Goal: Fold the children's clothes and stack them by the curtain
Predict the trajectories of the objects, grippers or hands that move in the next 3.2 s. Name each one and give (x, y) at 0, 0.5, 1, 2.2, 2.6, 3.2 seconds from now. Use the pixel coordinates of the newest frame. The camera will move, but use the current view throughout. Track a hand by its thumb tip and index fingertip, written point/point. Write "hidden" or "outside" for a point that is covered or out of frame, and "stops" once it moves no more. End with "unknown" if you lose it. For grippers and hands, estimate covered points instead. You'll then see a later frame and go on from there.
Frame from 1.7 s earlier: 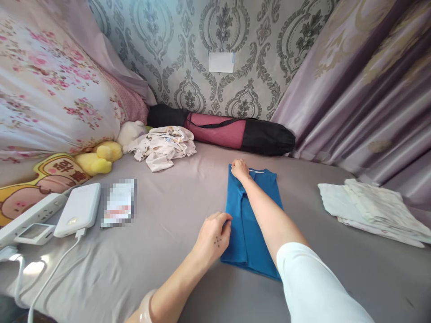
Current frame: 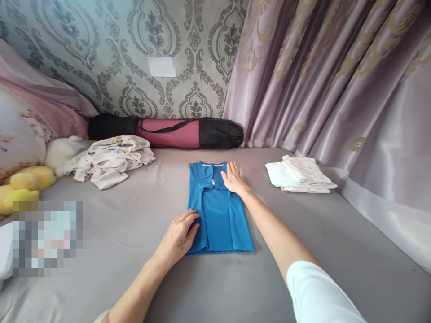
left hand: (197, 225)/(200, 217) (193, 220)/(197, 214) (197, 225)/(201, 217) (196, 226)/(193, 218) (205, 243)/(204, 235) (183, 243)/(199, 227)
right hand: (223, 172)/(228, 164) (201, 172)/(204, 162) (216, 177)/(222, 168) (245, 221)/(243, 223) (246, 241)/(239, 239) (250, 246)/(242, 237)

